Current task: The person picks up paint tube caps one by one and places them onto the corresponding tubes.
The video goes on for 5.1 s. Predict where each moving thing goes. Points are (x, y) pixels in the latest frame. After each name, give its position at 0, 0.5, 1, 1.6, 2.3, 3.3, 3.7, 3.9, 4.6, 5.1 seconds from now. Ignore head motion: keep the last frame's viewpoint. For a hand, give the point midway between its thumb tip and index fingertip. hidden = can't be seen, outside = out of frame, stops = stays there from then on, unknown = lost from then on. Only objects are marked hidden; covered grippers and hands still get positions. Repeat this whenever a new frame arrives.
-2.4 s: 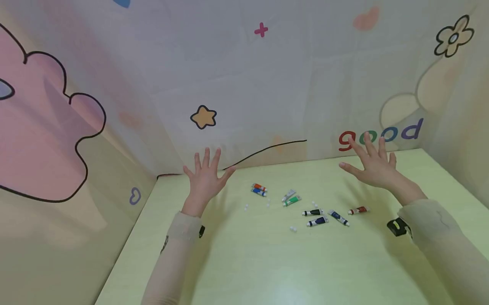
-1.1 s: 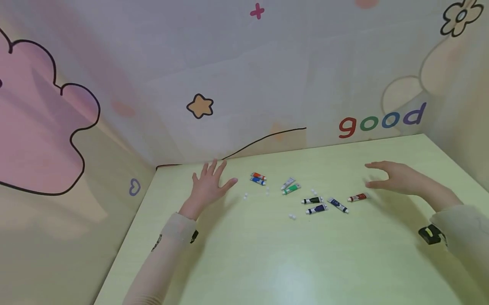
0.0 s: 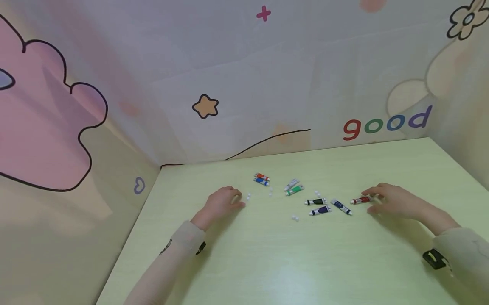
dark red paint tube: (361, 200) (361, 200) (358, 202) (363, 192) (376, 151) (330, 144) (316, 151) (312, 152) (298, 162) (297, 164)
small white cap: (248, 199) (248, 199) (250, 200) (246, 197) (240, 162) (249, 148) (257, 153) (263, 155) (278, 164) (281, 165)
left hand: (246, 197) (252, 198) (253, 197) (248, 193) (244, 161) (252, 148) (260, 153) (266, 155) (280, 164) (283, 165)
right hand: (358, 199) (355, 199) (355, 201) (360, 191) (370, 155) (329, 148) (317, 154) (312, 156) (300, 165) (298, 166)

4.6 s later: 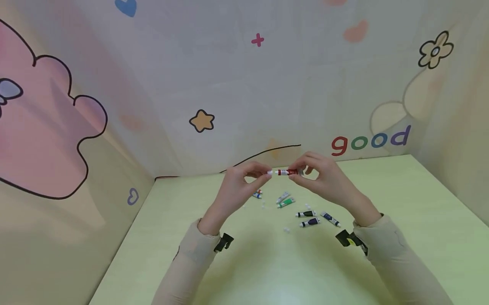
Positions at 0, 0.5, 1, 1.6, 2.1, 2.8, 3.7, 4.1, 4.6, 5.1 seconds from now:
dark red paint tube: (288, 172) (287, 173) (286, 176) (286, 178) (288, 175) (287, 179) (285, 181) (284, 181) (283, 185) (283, 187)
small white cap: (270, 173) (272, 174) (271, 176) (273, 178) (274, 175) (273, 180) (271, 181) (271, 181) (270, 186) (270, 188)
left hand: (272, 173) (274, 174) (274, 176) (275, 179) (272, 176) (275, 180) (275, 182) (271, 183) (272, 185) (274, 188)
right hand: (290, 175) (288, 176) (287, 178) (287, 177) (290, 176) (287, 181) (285, 180) (284, 181) (283, 185) (283, 187)

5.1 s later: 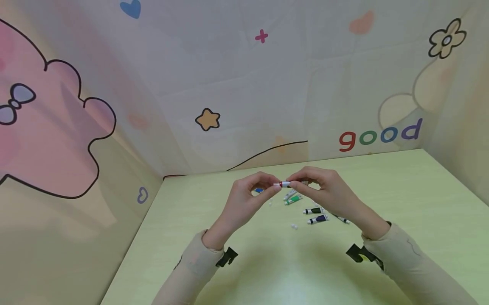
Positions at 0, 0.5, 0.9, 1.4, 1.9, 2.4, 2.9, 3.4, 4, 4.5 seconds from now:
dark red paint tube: (290, 184) (290, 185) (289, 183) (289, 183) (288, 184) (288, 186) (288, 187) (285, 185) (277, 181) (297, 173)
small white cap: (277, 185) (276, 186) (273, 183) (274, 183) (273, 184) (274, 186) (275, 187) (269, 184) (264, 179) (286, 169)
left hand: (281, 184) (280, 185) (277, 182) (278, 183) (278, 184) (277, 187) (278, 188) (273, 185) (268, 179) (287, 170)
right hand: (290, 183) (290, 183) (291, 184) (292, 185) (290, 186) (290, 188) (290, 190) (288, 186) (285, 185) (304, 178)

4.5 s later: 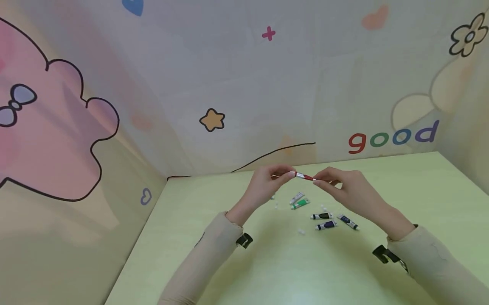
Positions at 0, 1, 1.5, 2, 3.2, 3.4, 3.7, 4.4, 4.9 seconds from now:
dark red paint tube: (305, 177) (322, 172) (319, 175) (317, 179) stops
small white cap: (293, 173) (312, 173) (310, 176) (308, 180) stops
left hand: (295, 173) (311, 172) (308, 174) (307, 177) (299, 173) (294, 171) (283, 175) (263, 198) (264, 205)
right hand: (313, 182) (326, 168) (324, 171) unknown

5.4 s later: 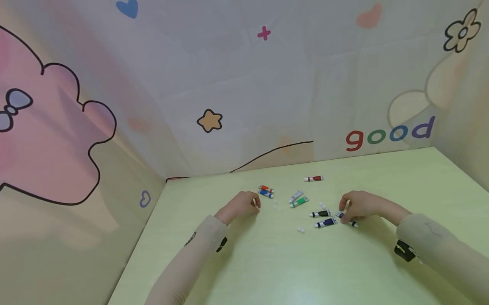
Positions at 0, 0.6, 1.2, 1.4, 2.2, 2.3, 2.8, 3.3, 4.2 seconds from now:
dark blue paint tube: (347, 219) (347, 215) (343, 198) (343, 189) (352, 156) (349, 153) (330, 157) (313, 163) (302, 174)
small white cap: (259, 209) (258, 207) (255, 198) (252, 188) (244, 162) (246, 159) (256, 161) (274, 167) (286, 176)
left hand: (261, 206) (260, 204) (257, 195) (254, 186) (248, 161) (249, 159) (259, 161) (274, 167) (287, 176)
right hand: (337, 213) (339, 211) (336, 195) (336, 186) (349, 155) (348, 153) (331, 156) (316, 163) (307, 172)

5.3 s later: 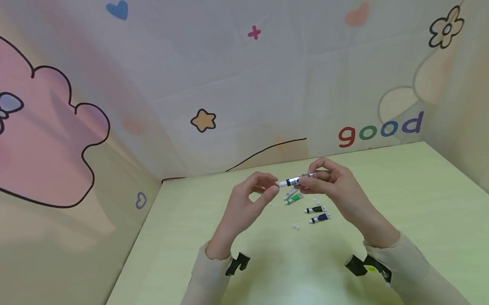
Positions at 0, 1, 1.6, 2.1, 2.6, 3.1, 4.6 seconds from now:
dark blue paint tube: (300, 180) (298, 183) (296, 184) (296, 185) (296, 187) (296, 188) (287, 186)
small white cap: (282, 184) (281, 187) (280, 187) (279, 188) (279, 189) (281, 190) (271, 187)
left hand: (278, 183) (284, 188) (284, 188) (278, 187) (283, 191) (284, 191) (275, 188)
right hand: (304, 178) (299, 180) (295, 182) (295, 182) (294, 184) (294, 184) (300, 187)

